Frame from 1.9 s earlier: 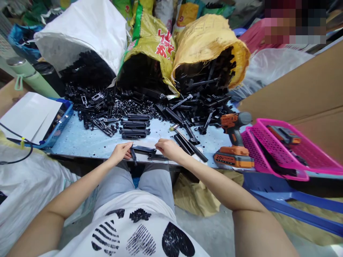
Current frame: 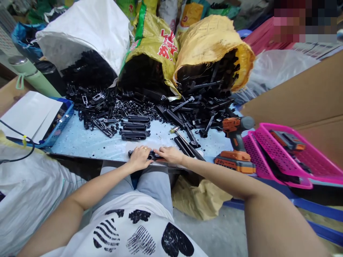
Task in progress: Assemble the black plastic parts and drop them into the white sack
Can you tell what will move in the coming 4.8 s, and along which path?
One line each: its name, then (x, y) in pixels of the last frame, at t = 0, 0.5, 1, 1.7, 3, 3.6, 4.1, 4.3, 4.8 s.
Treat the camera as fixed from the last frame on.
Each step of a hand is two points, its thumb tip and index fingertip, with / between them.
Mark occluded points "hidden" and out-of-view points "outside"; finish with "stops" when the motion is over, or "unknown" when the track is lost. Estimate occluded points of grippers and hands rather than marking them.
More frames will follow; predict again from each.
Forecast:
black plastic hinged assembly: (152, 155) (151, 161) (153, 200) (134, 112) (136, 110) stops
black plastic hinged assembly: hidden hidden hidden hidden (154, 152) (144, 145) (144, 149) stops
left hand: (152, 161)/(150, 152) (147, 159)/(142, 157) (135, 202)/(151, 183) (141, 138)/(141, 126) (126, 139)/(126, 134) (137, 149)/(140, 141) (139, 149)/(142, 140) (134, 149)/(136, 140) (134, 150)/(141, 145)
right hand: (157, 161)/(154, 151) (158, 166)/(166, 159) (136, 169)/(132, 161) (131, 115)/(132, 111) (152, 150)/(147, 145) (147, 149)/(142, 138) (142, 155)/(141, 140) (146, 150)/(143, 139) (196, 134)/(189, 136)

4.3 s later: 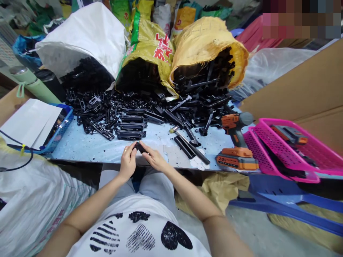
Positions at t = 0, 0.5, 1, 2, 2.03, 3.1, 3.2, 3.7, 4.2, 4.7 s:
black plastic hinged assembly: (140, 148) (142, 149) (144, 152) (145, 157) (145, 157) (140, 151) stops
long black plastic arm: hidden (192, 131) (152, 159) (156, 159) (156, 158) (158, 152) (158, 152) (158, 152) (158, 152) (155, 157)
left hand: (134, 151)/(135, 141) (134, 152)/(141, 147) (143, 154)/(146, 147) (149, 163)/(147, 152) (149, 163)/(147, 153) (115, 111)/(116, 112) (114, 111)/(116, 111) (122, 147)/(126, 148) (125, 148)/(128, 148) (131, 158)/(134, 149)
right hand: (146, 151)/(142, 140) (196, 133)/(189, 135) (155, 162)/(158, 158) (156, 163)/(160, 159) (156, 163)/(160, 159) (150, 122)/(149, 120) (147, 109)/(145, 108) (146, 113)/(143, 112) (153, 147)/(153, 148) (153, 159)/(151, 149)

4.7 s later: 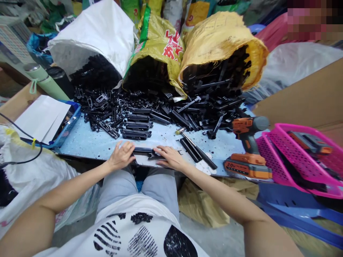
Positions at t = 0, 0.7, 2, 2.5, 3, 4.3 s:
orange and gray cordless drill: (249, 146) (249, 146) (251, 147) (261, 142) (154, 97) (143, 110)
black plastic hinged assembly: (144, 152) (161, 211) hidden hidden hidden hidden
long black plastic arm: (160, 158) (174, 224) hidden hidden hidden hidden
left hand: (135, 157)/(139, 148) (143, 206)/(159, 197) (150, 131)/(140, 122) (152, 129)/(144, 118) (158, 130)/(151, 118) (152, 144)/(145, 130)
right hand: (158, 160)/(156, 150) (178, 207)/(156, 191) (235, 132)/(240, 135) (235, 129)/(237, 127) (144, 100)/(146, 100) (132, 119)/(133, 118)

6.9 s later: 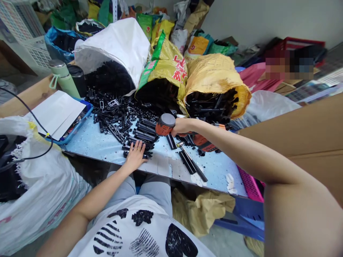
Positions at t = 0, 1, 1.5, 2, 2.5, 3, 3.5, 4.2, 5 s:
orange and gray cordless drill: hidden (178, 145) (211, 157) (236, 167) (233, 166) stops
left hand: (147, 159)/(145, 144) (147, 158)/(144, 144) (147, 158)/(145, 143) (149, 158)/(146, 145) (130, 151)/(128, 150) (130, 151)/(128, 151) (138, 147)/(140, 148) (139, 140)/(140, 144) (131, 144)/(138, 147)

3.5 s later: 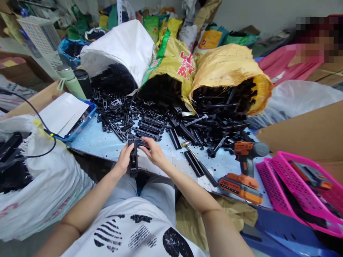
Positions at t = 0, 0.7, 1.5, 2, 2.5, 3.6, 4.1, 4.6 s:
black plastic hinged assembly: (133, 156) (135, 150) (133, 151) (141, 155) (138, 163) hidden hidden hidden
black plastic hinged assembly: (144, 143) (144, 143) (144, 143) (144, 143) (144, 143) (139, 153) (168, 171) (165, 185)
left hand: (134, 144)/(137, 146) (134, 137)/(137, 141) (126, 141)/(135, 144) (143, 161)/(141, 154) unknown
right hand: (140, 148)/(139, 142) (139, 128)/(139, 138) (142, 167)/(142, 166) (141, 164)/(142, 170) (140, 179)/(139, 169) (142, 160)/(137, 157) unknown

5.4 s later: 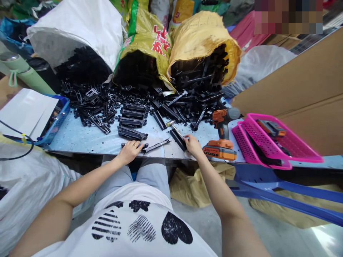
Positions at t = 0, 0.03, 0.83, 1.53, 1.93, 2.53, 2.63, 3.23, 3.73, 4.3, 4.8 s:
small hammer with black grip: (180, 134) (180, 134) (156, 154) (181, 142) stops
black plastic hinged assembly: (146, 148) (146, 149) (146, 145) (139, 134) (132, 159) (132, 159) (133, 157) (128, 149) (128, 153) (134, 163) (147, 208)
left hand: (138, 148)/(143, 145) (138, 148)/(143, 145) (138, 149)/(142, 143) (128, 128)/(120, 118) (129, 123)/(128, 129) (129, 123)/(127, 130) (125, 122)/(125, 127) (127, 138)/(118, 129) (132, 149)/(120, 138) (126, 159)/(117, 159) (136, 222)/(146, 184)
right hand: (184, 138)/(185, 137) (184, 138)/(185, 137) (164, 158)/(167, 165) (148, 145)/(152, 145) (141, 152)/(137, 144) (135, 156)/(137, 151) (135, 149)/(138, 149) (134, 148)/(138, 159) (131, 147)/(136, 158) (148, 169)/(155, 162) (132, 173)/(126, 162)

